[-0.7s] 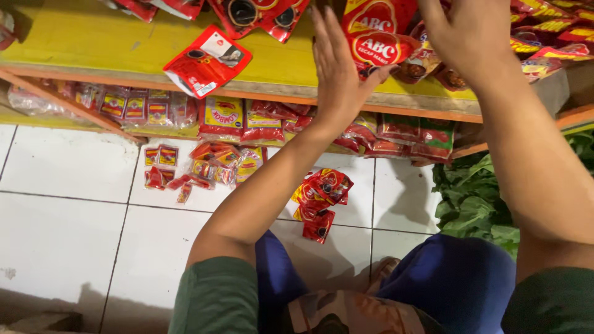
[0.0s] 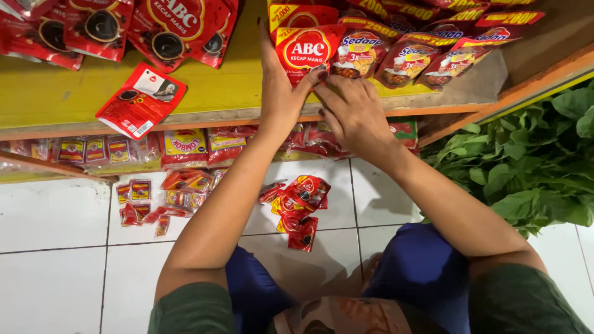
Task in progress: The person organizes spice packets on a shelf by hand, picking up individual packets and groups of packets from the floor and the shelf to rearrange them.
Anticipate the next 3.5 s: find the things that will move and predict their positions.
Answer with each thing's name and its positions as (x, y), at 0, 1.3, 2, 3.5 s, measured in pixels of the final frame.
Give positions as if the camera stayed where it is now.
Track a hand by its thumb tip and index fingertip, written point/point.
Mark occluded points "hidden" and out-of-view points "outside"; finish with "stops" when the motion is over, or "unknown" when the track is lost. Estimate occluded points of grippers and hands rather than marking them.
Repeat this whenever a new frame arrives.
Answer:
left hand: (320, 69)/(262, 23) (423, 139)/(424, 93) (405, 119)/(416, 84) (296, 200)/(291, 171)
right hand: (324, 112)/(318, 86) (445, 115)/(449, 86) (424, 113)/(429, 91) (311, 192)/(301, 185)

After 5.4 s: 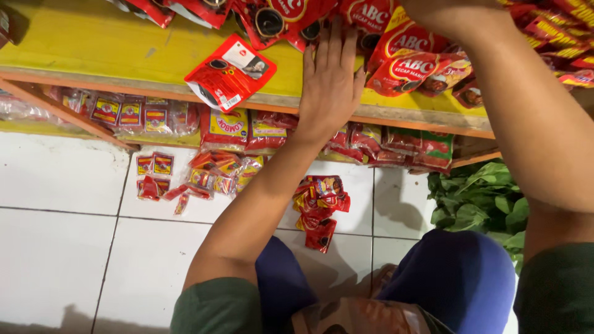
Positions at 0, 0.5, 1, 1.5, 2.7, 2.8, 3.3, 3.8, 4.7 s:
red sauce pouch with white back label: (230, 73) (230, 73) (230, 73) (230, 73) (205, 53) (198, 47) (124, 18) (141, 35) (141, 35)
large red ABC kecap manis pouch: (276, 14) (276, 14) (276, 14) (276, 14) (276, 14) outside outside (227, 54) (244, 54)
left hand: (363, 70)/(350, 26) (358, 106)/(357, 88) (293, 201)/(297, 176) (305, 200)/(297, 178) (231, 72)/(195, 47) (222, 71)/(190, 46) (145, 47)/(139, 45) (188, 61)/(149, 35) (253, 85)/(187, 51)

